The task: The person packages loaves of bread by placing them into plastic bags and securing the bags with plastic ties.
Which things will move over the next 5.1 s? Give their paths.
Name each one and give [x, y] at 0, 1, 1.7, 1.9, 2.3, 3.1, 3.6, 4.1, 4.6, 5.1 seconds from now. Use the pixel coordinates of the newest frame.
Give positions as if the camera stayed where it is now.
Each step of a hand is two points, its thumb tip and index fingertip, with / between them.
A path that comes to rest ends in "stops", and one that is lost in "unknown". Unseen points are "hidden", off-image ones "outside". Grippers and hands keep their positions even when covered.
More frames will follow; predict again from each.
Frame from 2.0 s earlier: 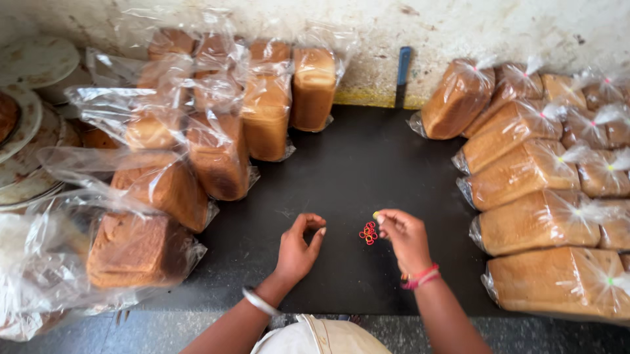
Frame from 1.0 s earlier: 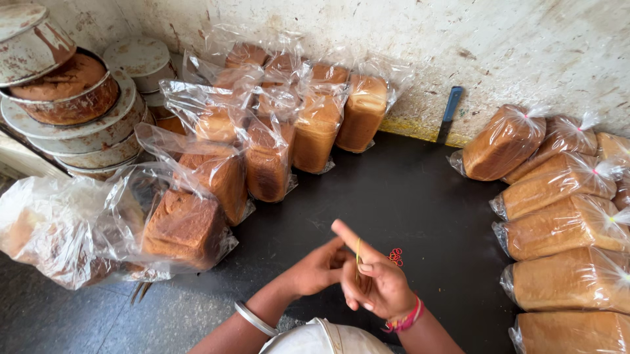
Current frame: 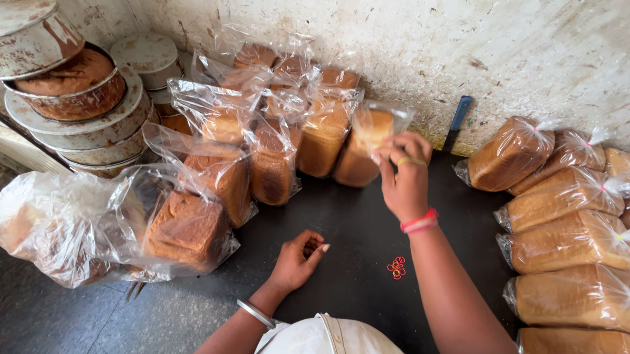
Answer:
bagged golden bread loaf: [363, 146] [368, 273] [368, 273] [367, 273] [366, 268] [362, 263] [360, 269] stops
yellow rubber band: [411, 161] [609, 295] [523, 274] [437, 292] [495, 270] [401, 261] [398, 253] [392, 249] [393, 251] [386, 248]
left hand: [327, 247]/[321, 243] [304, 232]/[294, 214] [311, 241]/[294, 172] [336, 283]/[335, 217] [312, 262]/[314, 199] [351, 255]/[357, 217] [354, 266]/[363, 248] [376, 267]/[383, 246] [358, 256]/[363, 242] [373, 280]/[380, 267]
right hand: [379, 156]/[377, 155] [546, 278]/[544, 256] [474, 261]/[517, 212] [405, 311]/[423, 234] [453, 273]/[470, 227] [377, 280]/[380, 230] [377, 258]/[373, 244] [373, 264]/[368, 252] [370, 270]/[367, 234] [372, 269]/[359, 251]

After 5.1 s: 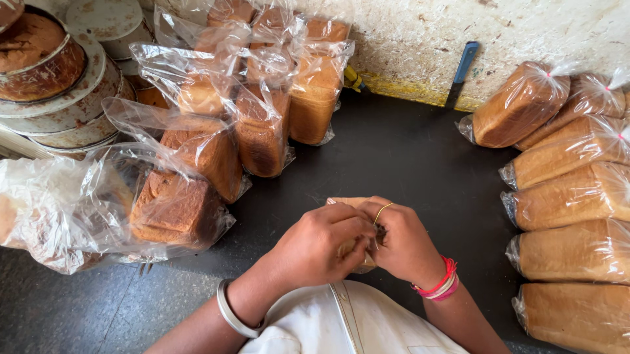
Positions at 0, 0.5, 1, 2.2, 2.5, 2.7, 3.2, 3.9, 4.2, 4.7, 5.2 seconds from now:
yellow rubber band: [379, 213] [381, 219] [379, 213] [314, 230] [318, 218] [320, 221] [356, 228] [385, 252] [384, 230] [359, 228] [326, 226]
left hand: [365, 247]/[371, 234] [345, 228]/[342, 212] [326, 210]/[336, 181] [254, 215]/[276, 251] [284, 212]/[310, 218] [319, 239]/[330, 201] [354, 256]/[362, 202] [347, 227]/[346, 213] [348, 240]/[348, 228] [336, 253]/[353, 220] [305, 223]/[318, 242]
right hand: [365, 235]/[352, 218] [362, 238]/[355, 221] [370, 233]/[355, 220] [376, 229]/[381, 230] [375, 254]/[373, 247] [372, 261]/[374, 253] [382, 231]/[376, 209] [469, 245]/[423, 281] [383, 231]/[368, 209] [354, 243]/[348, 226] [369, 240]/[363, 217]

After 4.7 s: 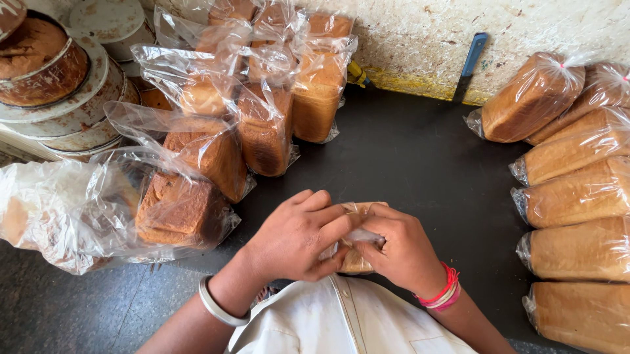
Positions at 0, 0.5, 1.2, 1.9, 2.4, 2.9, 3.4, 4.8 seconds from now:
bagged golden bread loaf: [357, 241] [352, 236] [353, 240] [353, 234] [360, 244] [352, 234] [355, 237] [539, 135]
yellow rubber band: [361, 226] [321, 225] [359, 228] [379, 230] [360, 225] hidden hidden [580, 112]
left hand: [339, 252]/[356, 219] [306, 224]/[320, 241] [360, 248]/[365, 212] [352, 218]/[352, 206] [354, 246]/[368, 233] [350, 248]/[344, 205] [340, 279]/[324, 213] [374, 233]/[364, 196]
right hand: [357, 242]/[351, 225] [372, 239]/[366, 215] [381, 231]/[390, 208] [452, 208]/[411, 249] [362, 252]/[347, 210] [353, 237]/[355, 226] [368, 283]/[365, 250] [490, 168]/[531, 174]

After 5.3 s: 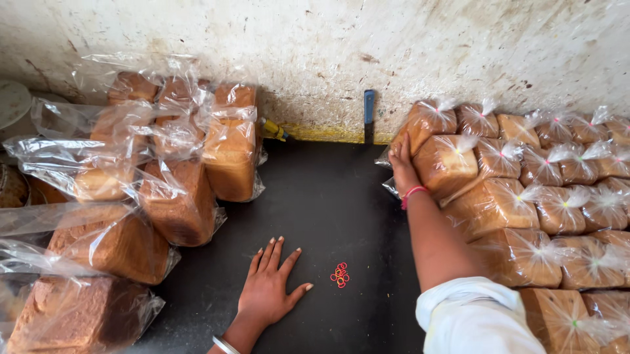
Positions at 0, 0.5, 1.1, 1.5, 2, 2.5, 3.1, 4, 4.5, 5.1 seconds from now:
bagged golden bread loaf: [443, 166] [436, 179] stops
red rubber band: hidden hidden [347, 259] [347, 260] [382, 232] [290, 274] [289, 279] [284, 278] [281, 280] [272, 306]
left hand: [310, 284]/[297, 246] [313, 281]/[300, 243] [311, 281]/[299, 244] [309, 281]/[300, 248] [294, 272]/[293, 267] [275, 282]/[274, 267] [279, 289]/[274, 266] [282, 282]/[283, 263] [278, 283]/[279, 266] [276, 285]/[274, 273]
right hand: [392, 150]/[407, 134] [358, 251]/[357, 248] [349, 264]/[353, 268] [352, 265]/[356, 262] [384, 237]/[381, 233] [293, 276]/[289, 273] [291, 280]/[288, 277] [289, 281]/[288, 277] [286, 284]/[286, 283] [280, 334]/[265, 320]

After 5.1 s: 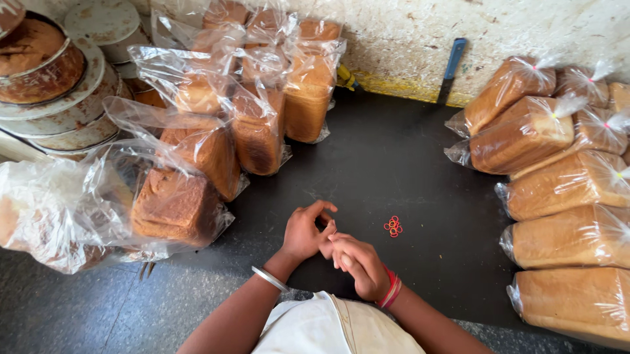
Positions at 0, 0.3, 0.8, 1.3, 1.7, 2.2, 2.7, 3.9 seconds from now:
bagged dark brown bread loaf: [258, 132] [258, 132] [258, 132] [257, 135] [299, 190] [331, 223] stops
red rubber band: [330, 236] [331, 219] [330, 194] hidden hidden hidden [540, 209] hidden
left hand: [332, 222]/[331, 211] [338, 232]/[333, 226] [329, 215]/[328, 221] [324, 210]/[326, 223] [321, 280]/[305, 278] [337, 260]/[334, 202] [276, 183]/[237, 140] [334, 224]/[331, 182]
right hand: [339, 257]/[327, 244] [336, 221]/[336, 192] [300, 192]/[333, 142] [266, 124]/[279, 131] [321, 211]/[349, 217] [407, 280]/[388, 236] [516, 204]/[516, 173] [361, 245]/[366, 158]

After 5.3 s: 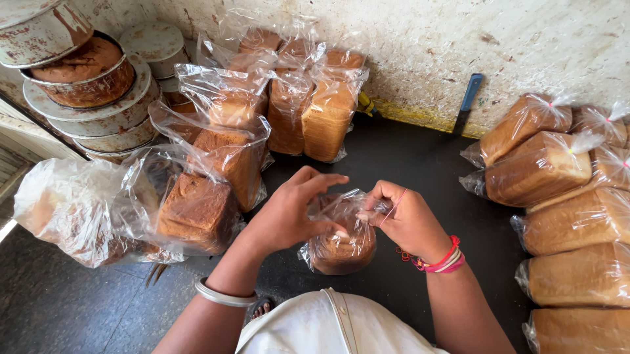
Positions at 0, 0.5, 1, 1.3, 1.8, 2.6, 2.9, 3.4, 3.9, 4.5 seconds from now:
red rubber band: [396, 204] [375, 208] [367, 197] [385, 197] [386, 210] [370, 202] [367, 203] [372, 195] [348, 203] [318, 213]
left hand: [342, 231]/[342, 188] [345, 217]/[355, 202] [352, 216]/[358, 206] [341, 228]/[348, 191] [347, 231]/[352, 194] [355, 218]/[357, 207] [335, 198]/[345, 188] [358, 186]/[379, 174] [345, 222]/[311, 207] [315, 208]/[324, 188]
right hand: [360, 216]/[368, 210] [350, 225]/[347, 194] [341, 219]/[337, 204] [352, 220]/[352, 206] [347, 221]/[345, 180] [346, 226]/[337, 205] [341, 221]/[336, 208] [341, 217]/[340, 209] [363, 211]/[362, 205] [357, 231]/[371, 237]

